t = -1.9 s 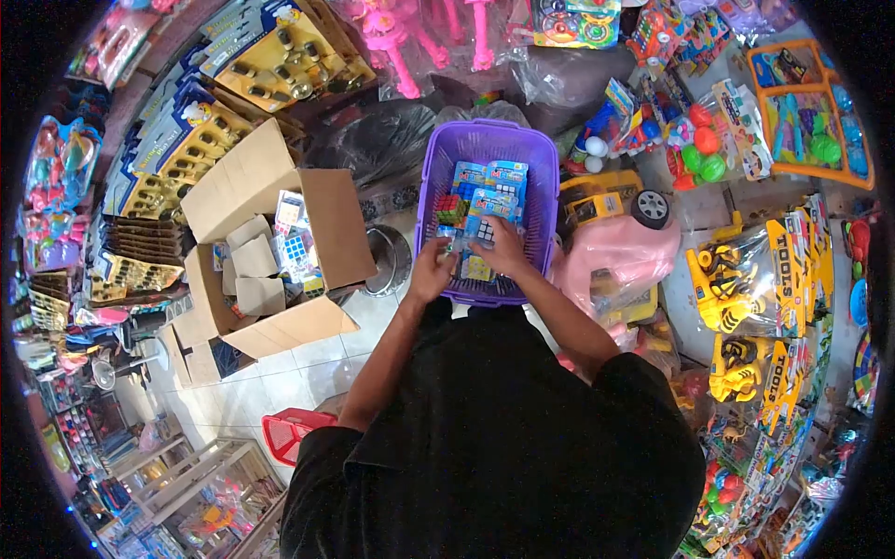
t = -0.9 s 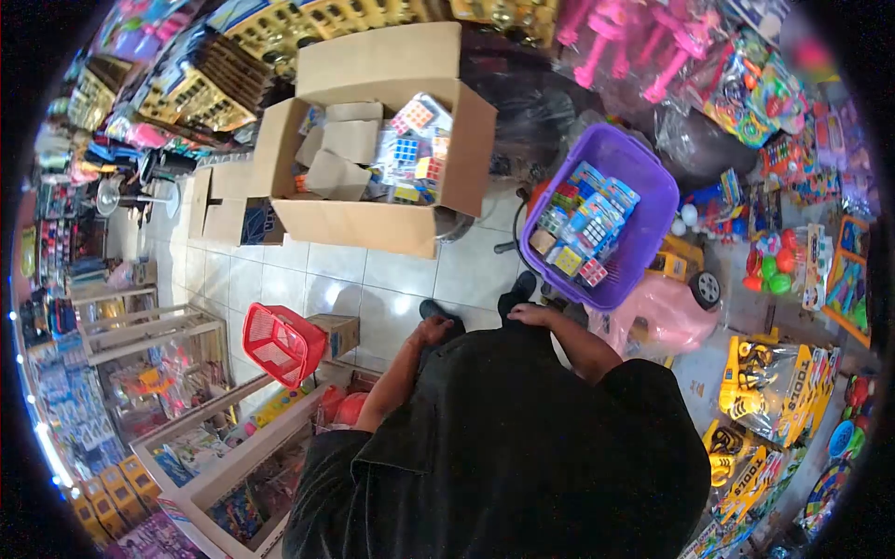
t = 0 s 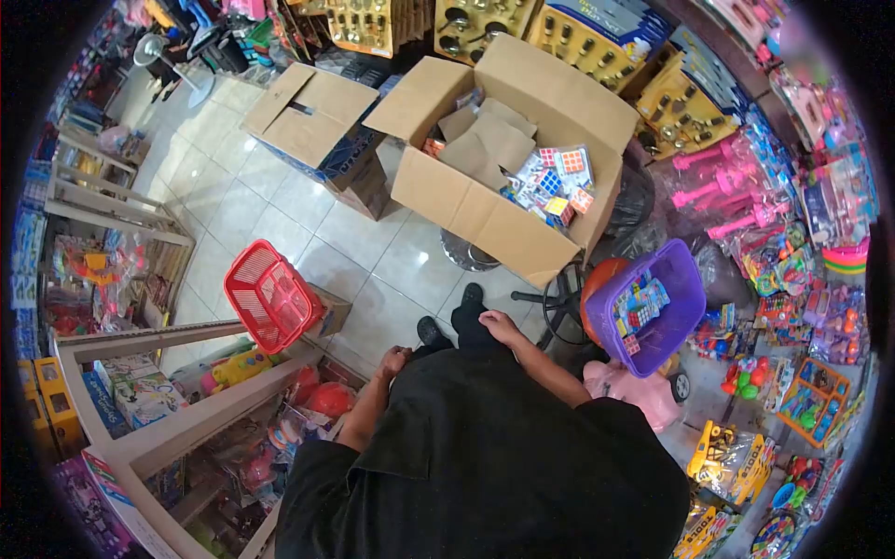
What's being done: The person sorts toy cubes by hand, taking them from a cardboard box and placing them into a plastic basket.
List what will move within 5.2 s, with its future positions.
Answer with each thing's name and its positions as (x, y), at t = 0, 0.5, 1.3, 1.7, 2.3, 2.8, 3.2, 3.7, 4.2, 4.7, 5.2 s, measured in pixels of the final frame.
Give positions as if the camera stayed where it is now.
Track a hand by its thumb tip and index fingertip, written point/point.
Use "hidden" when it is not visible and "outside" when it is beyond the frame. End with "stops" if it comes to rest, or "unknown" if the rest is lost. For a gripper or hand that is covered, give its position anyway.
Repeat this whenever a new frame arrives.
green-faced cube in blue pack: hidden hidden hidden (483, 143) (478, 107) (448, 81) (449, 86) (470, 102) (462, 97) (430, 64) (404, 72)
blue-faced cube in blue pack: hidden hidden hidden hidden hidden hidden (486, 128) (553, 119) (489, 96) (447, 73) (431, 80)
red-faced cube in white pack: hidden hidden hidden hidden hidden hidden hidden (510, 71) (510, 71) (511, 123) (492, 76)
folded cardboard insert: (488, 145) (488, 145) (494, 146) (500, 121) (500, 121) (499, 137) (512, 137) (489, 133) stops
left hand: (411, 347)/(410, 350) (411, 235)/(417, 236) (455, 153)/(452, 142) (472, 146)/(472, 140) (461, 94)/(468, 105) (434, 83)/(436, 83) (433, 86)/(437, 88) (459, 100)/(458, 101) (467, 99)/(465, 92) (425, 72)/(423, 69) (408, 78)/(408, 75)
right hand: (478, 318)/(478, 317) (466, 219)/(454, 219) (478, 156)/(496, 162) (498, 136)/(499, 160) (477, 132)/(488, 125) (468, 135)/(510, 137) (493, 130)/(503, 132) (561, 153)/(566, 150) (483, 126)/(485, 126) (497, 143)/(519, 149) (487, 121)/(511, 114)

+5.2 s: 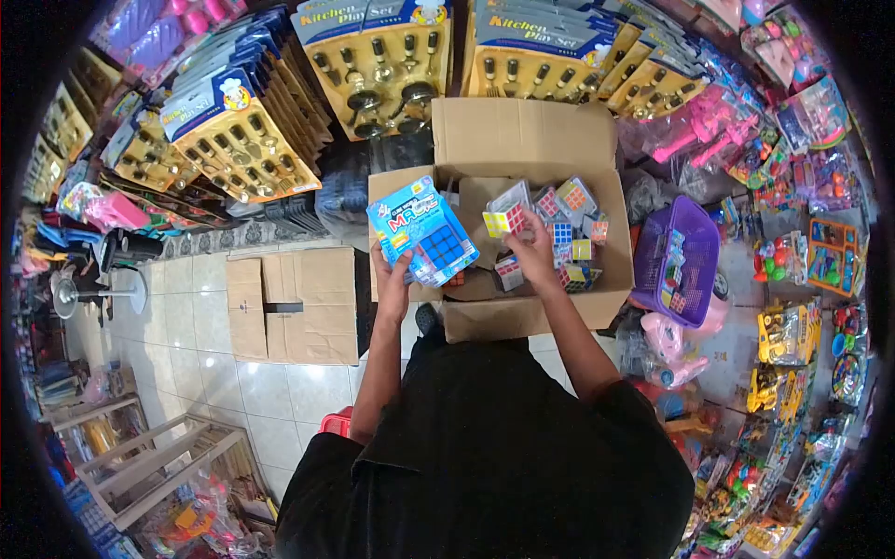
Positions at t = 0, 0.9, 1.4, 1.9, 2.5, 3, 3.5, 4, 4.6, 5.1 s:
green-faced cube in blue pack: (389, 240) hidden hidden hidden (677, 250) hidden hidden hidden (695, 246) (689, 252)
blue-faced cube in blue pack: (425, 232) (594, 291) (655, 335) (687, 300) (674, 260) (666, 252) (677, 270) (688, 260) (691, 249) (693, 241)
red-faced cube in white pack: (509, 212) (693, 356) (708, 382) (738, 340) (731, 276) (692, 229) (671, 222) stops
left hand: (404, 250)/(391, 236) (603, 313)/(594, 290) (664, 355)/(662, 331) (690, 312)/(691, 296) (679, 268)/(673, 252) (678, 262)/(664, 249) (687, 277)/(670, 263) (696, 264)/(685, 251) (698, 254)/(687, 245) (693, 260)/(680, 252)
right hand: (505, 238)/(520, 213) (657, 361)/(685, 332) (685, 389)/(677, 373) (720, 350)/(715, 339) (725, 290)/(720, 278) (689, 241)/(691, 226) (670, 230)/(675, 217) (713, 242)/(707, 236) (726, 244)/(725, 236) (698, 233)/(697, 229)

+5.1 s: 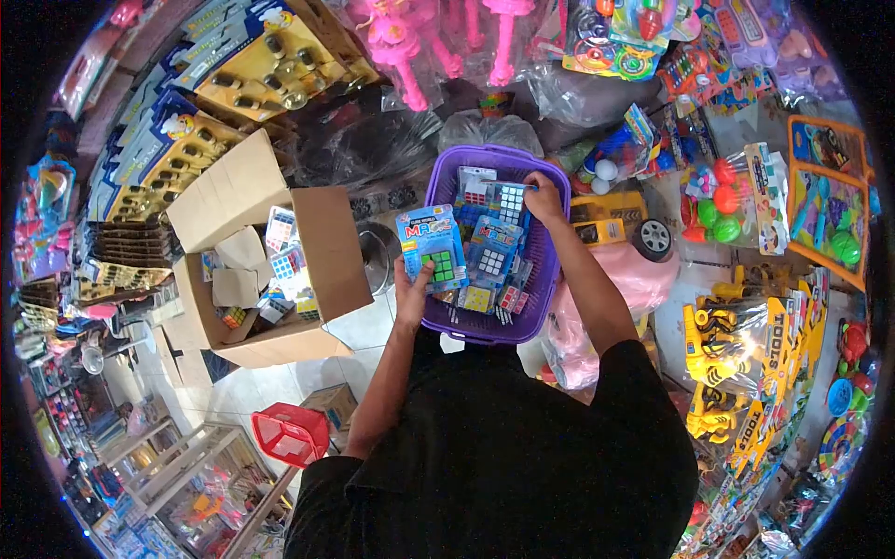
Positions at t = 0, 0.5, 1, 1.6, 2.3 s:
right hand: (527, 187)/(526, 181) (529, 191)/(534, 184) (531, 193)/(539, 192) (527, 192)/(539, 183) (491, 229)/(507, 207)

